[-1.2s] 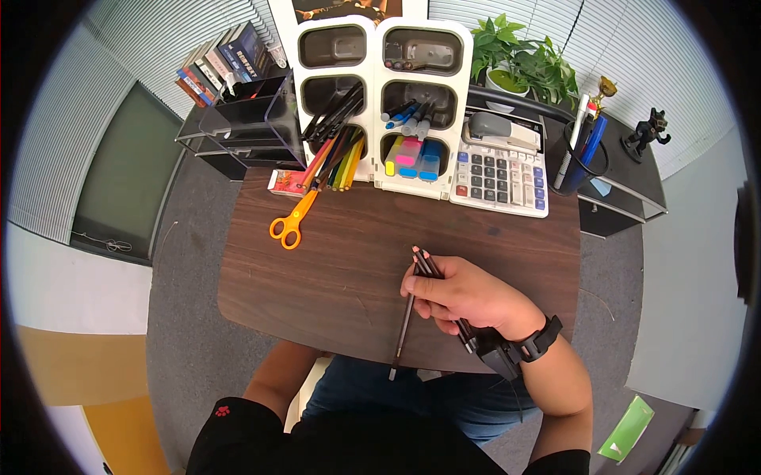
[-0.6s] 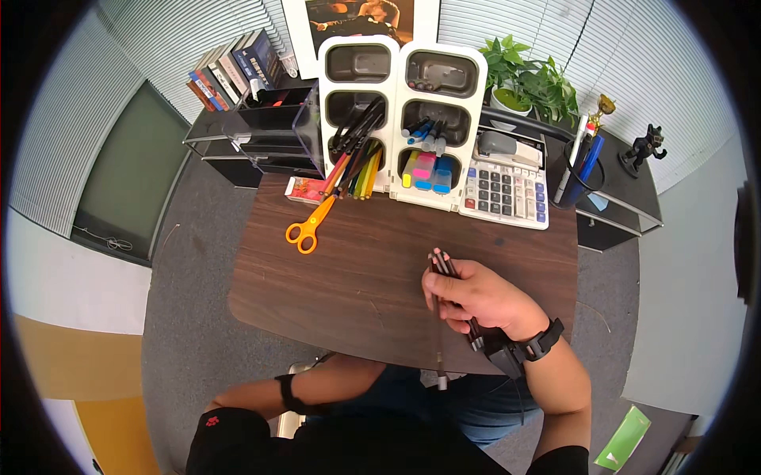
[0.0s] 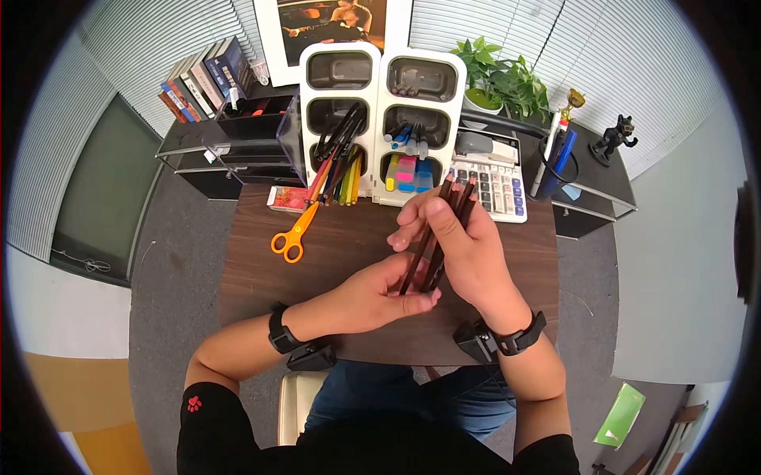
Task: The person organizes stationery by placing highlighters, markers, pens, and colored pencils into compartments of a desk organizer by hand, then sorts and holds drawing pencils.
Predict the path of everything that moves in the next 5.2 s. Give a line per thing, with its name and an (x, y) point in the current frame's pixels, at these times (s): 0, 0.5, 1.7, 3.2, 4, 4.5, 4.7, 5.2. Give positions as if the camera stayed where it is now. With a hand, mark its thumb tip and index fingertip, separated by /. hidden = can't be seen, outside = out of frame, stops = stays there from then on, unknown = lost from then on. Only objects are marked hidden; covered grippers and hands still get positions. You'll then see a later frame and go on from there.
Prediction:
bunch of dark brown drawing pencils with gray ends: (436, 239) (426, 258) (357, 226) (345, 97) (346, 84) stops
left hand: (429, 302)/(432, 284) (419, 306)/(437, 293) (385, 271)/(389, 256) (334, 94)/(360, 102) (303, 134)/(300, 129) (318, 116)/(352, 132) (331, 131)/(347, 139) (329, 154)/(350, 164)
right hand: (433, 198)/(414, 216) (420, 217)/(407, 236) (397, 275)/(394, 261) (440, 227)/(406, 224) (427, 231)/(404, 238) (424, 234)/(402, 243) (424, 236)/(402, 244) (413, 240)/(396, 248)

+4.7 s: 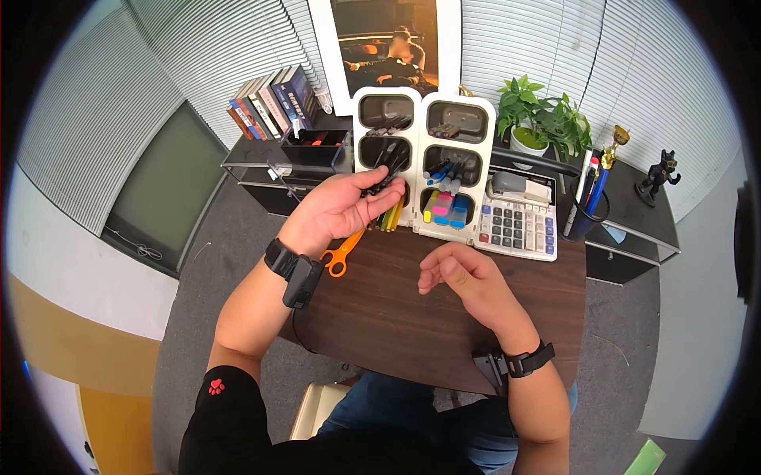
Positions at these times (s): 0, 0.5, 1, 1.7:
bunch of black pencils: (385, 169) (378, 180) (385, 171) (463, 274)
left hand: (377, 165)/(391, 173) (372, 185)/(391, 195) (386, 176)/(400, 182) (445, 302)/(456, 278)

